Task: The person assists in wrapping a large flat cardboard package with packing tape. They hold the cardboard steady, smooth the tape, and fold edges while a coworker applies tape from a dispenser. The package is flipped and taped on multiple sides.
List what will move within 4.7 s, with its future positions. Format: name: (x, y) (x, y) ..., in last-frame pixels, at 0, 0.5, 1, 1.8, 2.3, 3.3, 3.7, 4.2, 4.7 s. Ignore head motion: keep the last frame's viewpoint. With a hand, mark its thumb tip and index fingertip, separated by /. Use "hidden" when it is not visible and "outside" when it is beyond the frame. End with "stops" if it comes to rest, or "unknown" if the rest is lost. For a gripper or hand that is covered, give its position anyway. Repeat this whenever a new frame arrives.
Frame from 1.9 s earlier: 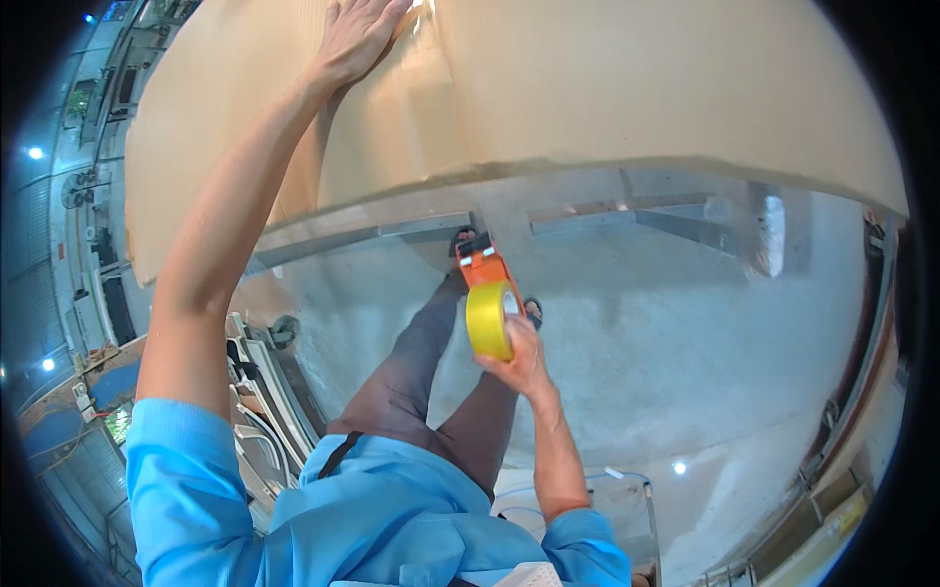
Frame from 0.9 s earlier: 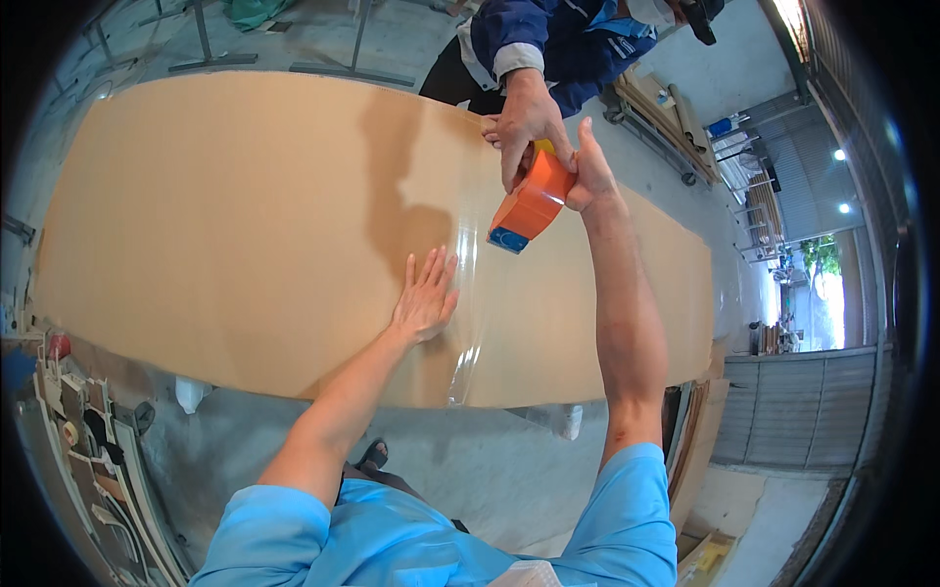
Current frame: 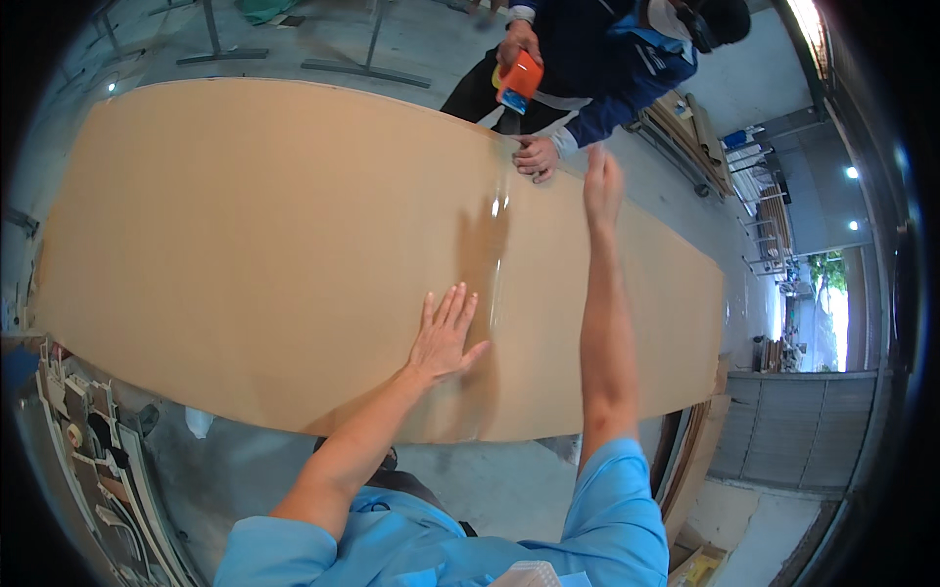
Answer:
strip of clear packing tape: hidden hidden hidden hidden hidden (204, 267) (191, 276) (140, 328) (174, 314)
left hand: (485, 344)/(470, 293) (464, 332)/(451, 283) (364, 377)/(333, 351) (214, 292)/(194, 263) (159, 325)/(144, 292) (163, 308)/(152, 268) (163, 309)/(153, 268) (159, 299)/(152, 260) (147, 295)/(142, 253)
right hand: (593, 147)/(587, 153) (469, 393)/(494, 362) (481, 366)/(495, 334) (501, 366)/(517, 350) (196, 326)/(205, 309) (190, 276)/(195, 273) (187, 283)/(185, 288) (164, 398)/(164, 405) (201, 467)/(200, 476)

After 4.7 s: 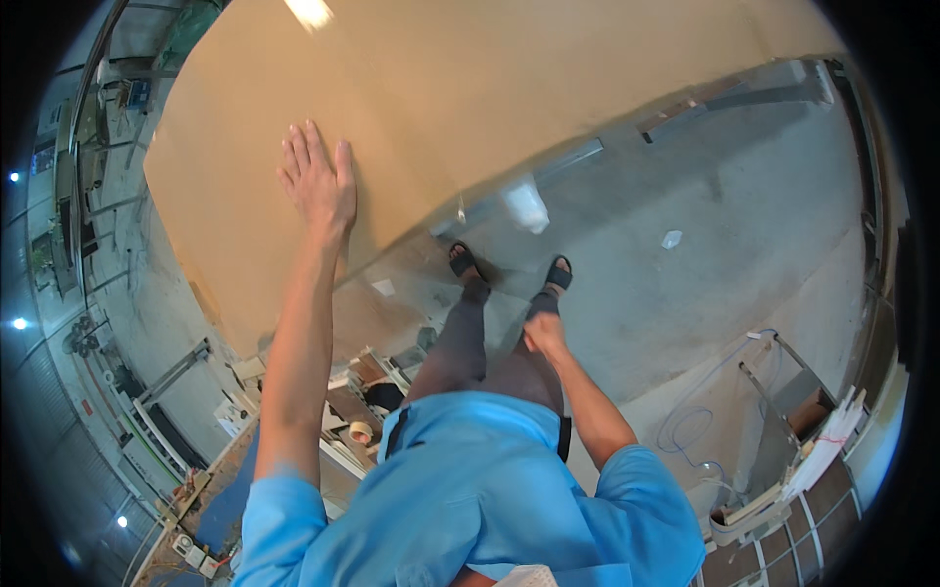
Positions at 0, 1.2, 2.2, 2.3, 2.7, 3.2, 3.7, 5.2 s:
strip of clear packing tape: (397, 125) (255, 100) (345, 56) (347, 56) (342, 53) (350, 63) stops
left hand: (345, 145)/(306, 124) (394, 136)/(375, 96) (410, 174)/(389, 115) (411, 173)/(382, 113) (421, 160)/(387, 105) (423, 117)/(388, 75) (416, 70)/(380, 43) unknown
right hand: (519, 318)/(522, 330) (425, 138)/(435, 159) (441, 182)/(443, 183) (437, 179)/(439, 179) (443, 186)/(440, 185) (597, 344)/(593, 341) (598, 331)/(595, 330) (445, 245)/(448, 214)

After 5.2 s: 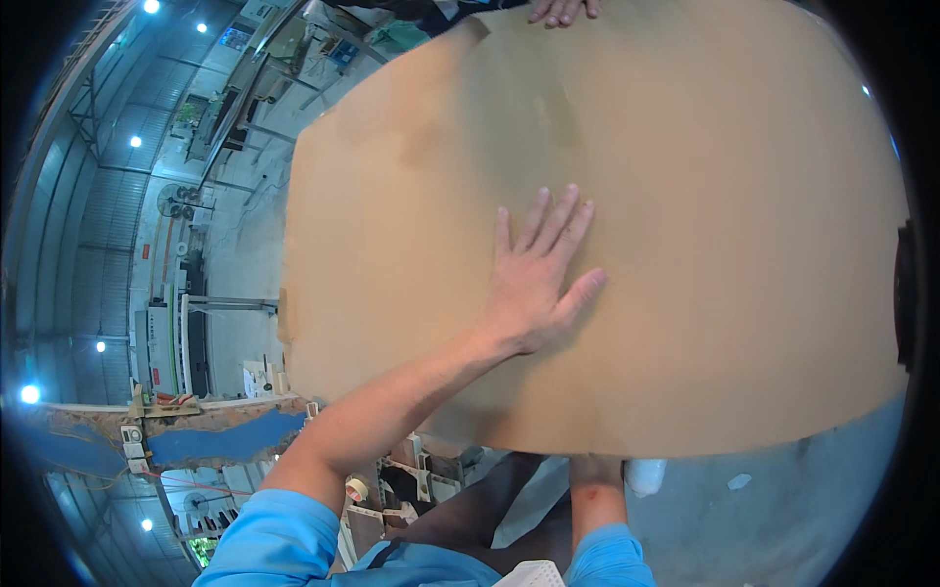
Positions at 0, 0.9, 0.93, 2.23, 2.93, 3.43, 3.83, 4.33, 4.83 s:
orange tape dispenser with yellow roll: hidden outside outside (605, 12) (505, 49) stops
large flat cardboard package: (617, 220) (617, 220) (617, 220) (617, 220) (617, 220) (617, 220) (613, 183) (583, 169) (582, 191)
right hand: (549, 414)/(570, 386) outside/(561, 586) outside outside (561, 237)/(559, 174) (523, 391)/(525, 326) (404, 396)/(369, 349) (383, 385)/(360, 350) (372, 389)/(346, 347)

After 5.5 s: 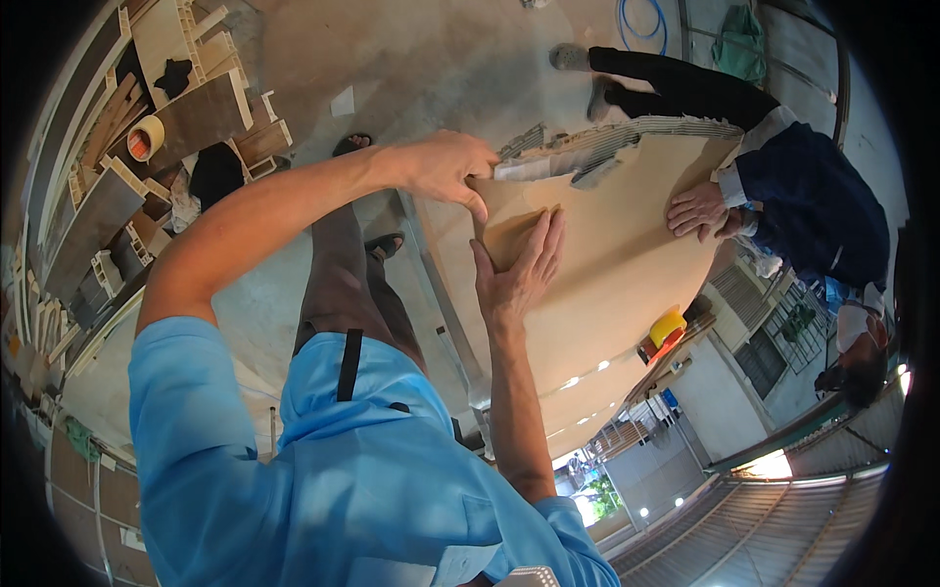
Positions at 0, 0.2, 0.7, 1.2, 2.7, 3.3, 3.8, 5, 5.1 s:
large flat cardboard package: (587, 301) (589, 311) (588, 308) (594, 323) (574, 340) (576, 335) (579, 359) (597, 363) (596, 365)
left hand: (479, 219)/(479, 193) (484, 207)/(463, 191) (478, 212)/(496, 185) (501, 253)/(503, 236) (495, 273)/(488, 261) (481, 278)/(480, 263) (475, 303)/(532, 297) (515, 292)/(509, 253) (515, 273)/(491, 252)
right hand: (474, 244)/(548, 212) (472, 243)/(535, 211) (477, 239)/(538, 210) (492, 251)/(530, 232) (465, 304)/(501, 284) (601, 295)/(618, 305) (606, 293)/(600, 266) (518, 319)/(510, 310) (519, 317)/(512, 308)

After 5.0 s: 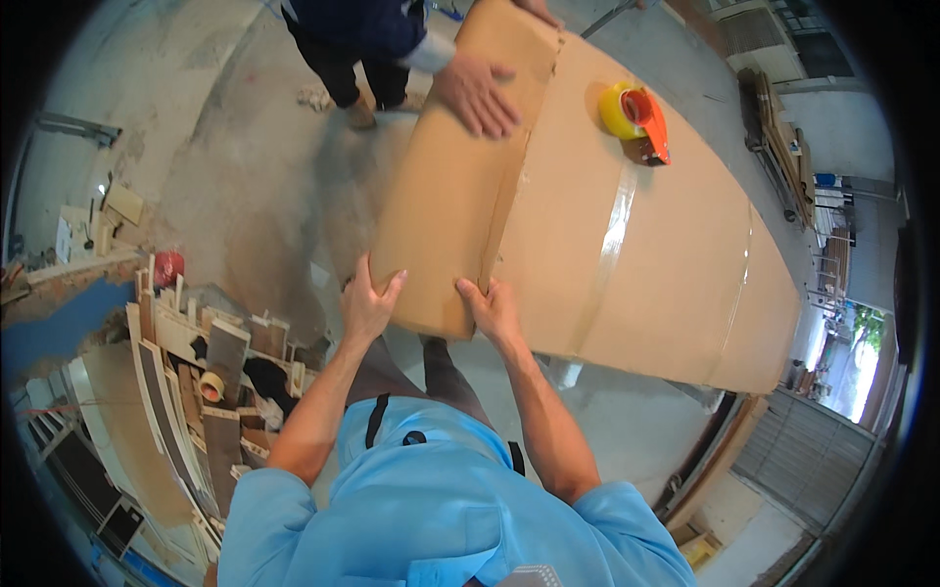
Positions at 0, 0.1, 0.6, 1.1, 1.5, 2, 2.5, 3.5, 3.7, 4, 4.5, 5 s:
large flat cardboard package: (602, 227) (608, 230) (574, 249) (523, 254) (585, 249) (652, 274) (659, 252) (646, 236) stops
left hand: (399, 271)/(377, 253) (387, 261)/(387, 265) (436, 330)/(450, 332) (489, 311)/(474, 298) (490, 321)/(487, 307) (433, 286)/(437, 277) (422, 277)/(423, 268) (441, 295)/(436, 283) (440, 294)/(435, 282) (440, 293)/(436, 283) (441, 294)/(438, 284) (444, 294)/(442, 287)
right hand: (461, 282)/(462, 282) (458, 280)/(461, 278) (480, 284)/(491, 296) (509, 284)/(525, 306) (494, 307)/(504, 336) (493, 280)/(494, 285) (607, 292)/(600, 295) stops

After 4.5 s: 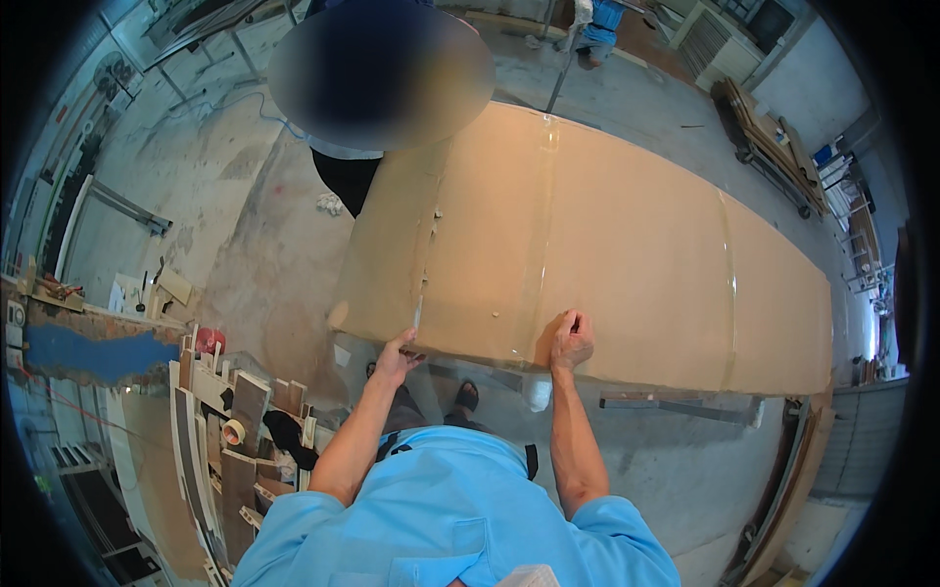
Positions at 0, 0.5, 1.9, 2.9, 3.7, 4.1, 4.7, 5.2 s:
large flat cardboard package: (599, 252) (599, 248) (567, 273) (582, 259) (595, 283) (581, 325) (590, 260) (600, 261)
left hand: (411, 331)/(416, 330) (413, 330)/(418, 331) (417, 319)/(421, 317) (409, 312)/(403, 306) (423, 311)/(413, 309) (467, 309)/(454, 313) (460, 324)/(441, 317) (453, 329)/(451, 329)
right hand: (572, 310)/(569, 317) (574, 310)/(571, 315) (592, 299)/(595, 305) (572, 307)/(571, 312) (442, 300)/(411, 274) (450, 294)/(411, 279) (436, 311)/(405, 290) (454, 316)/(433, 288)

